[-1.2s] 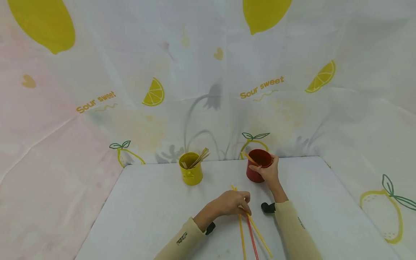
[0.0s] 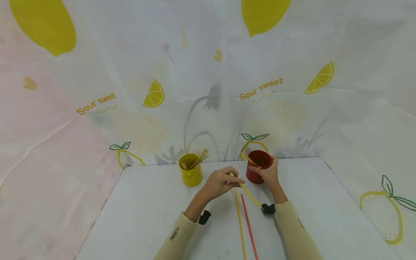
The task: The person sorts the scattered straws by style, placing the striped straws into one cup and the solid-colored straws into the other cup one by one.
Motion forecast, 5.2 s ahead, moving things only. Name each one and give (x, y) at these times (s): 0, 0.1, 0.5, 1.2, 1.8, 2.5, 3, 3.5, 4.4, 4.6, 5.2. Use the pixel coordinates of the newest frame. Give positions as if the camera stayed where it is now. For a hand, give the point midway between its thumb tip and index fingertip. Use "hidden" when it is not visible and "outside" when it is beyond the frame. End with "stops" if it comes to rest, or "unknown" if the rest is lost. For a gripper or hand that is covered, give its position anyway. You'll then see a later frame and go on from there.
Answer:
yellow straw: (246, 191) (243, 186) (235, 173) (224, 154) (228, 147) (237, 151) (243, 154) (248, 159) (252, 163) stops
left hand: (239, 186) (238, 182) (232, 169) (230, 155) (231, 148) (239, 152) (243, 155) (247, 160) stops

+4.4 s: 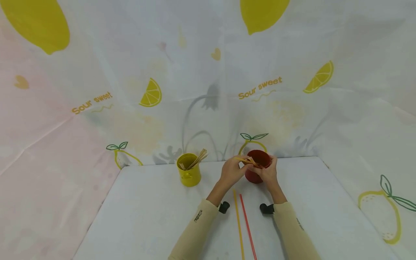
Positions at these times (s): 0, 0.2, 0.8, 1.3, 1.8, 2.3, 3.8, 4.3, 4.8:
left hand: (248, 162) (247, 161) (248, 161) (243, 169) (246, 192) (250, 213) (247, 234) stops

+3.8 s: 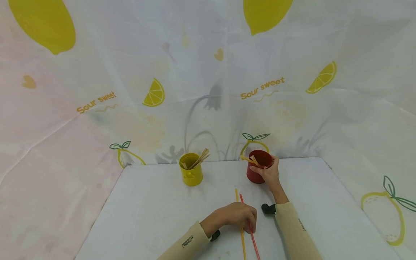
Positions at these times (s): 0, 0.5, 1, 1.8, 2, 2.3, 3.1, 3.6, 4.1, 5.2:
red straw: (250, 227) (250, 228) (250, 228) (251, 220) (252, 216) (252, 208) (248, 174) (235, 155) (227, 144) (226, 140)
left hand: (249, 234) (249, 234) (250, 233) (249, 221) (249, 217) (250, 209) (242, 176) (231, 159) (228, 150) (226, 143)

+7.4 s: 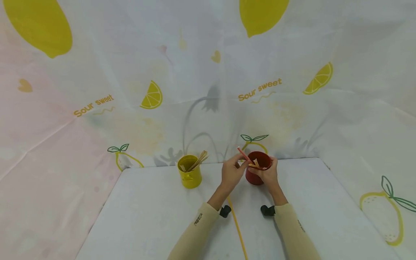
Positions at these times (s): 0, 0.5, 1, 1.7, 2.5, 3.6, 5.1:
red straw: (249, 160) (252, 166) stops
left hand: (246, 160) (249, 166) (250, 167) (251, 179) (249, 215) (240, 236) (241, 235)

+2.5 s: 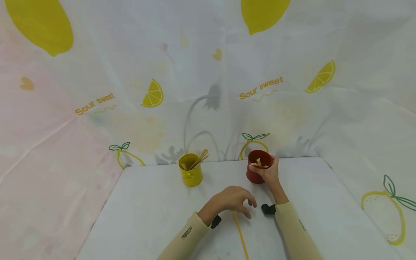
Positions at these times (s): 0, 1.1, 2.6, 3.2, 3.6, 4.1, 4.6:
yellow straw: (239, 225) (239, 225) (242, 226) (243, 220) (246, 212) (249, 198) (250, 183)
left hand: (249, 214) (241, 234) (242, 233) (243, 225) (246, 215) (247, 200) (245, 185)

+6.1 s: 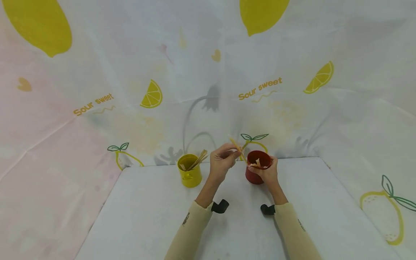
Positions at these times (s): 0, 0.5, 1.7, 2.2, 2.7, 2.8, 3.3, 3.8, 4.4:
yellow straw: (239, 149) (243, 149) (249, 158) (251, 160) (252, 163) stops
left hand: (237, 150) (237, 150) (245, 158) (248, 161) (251, 165) (251, 165) (252, 165) (249, 164) (236, 167)

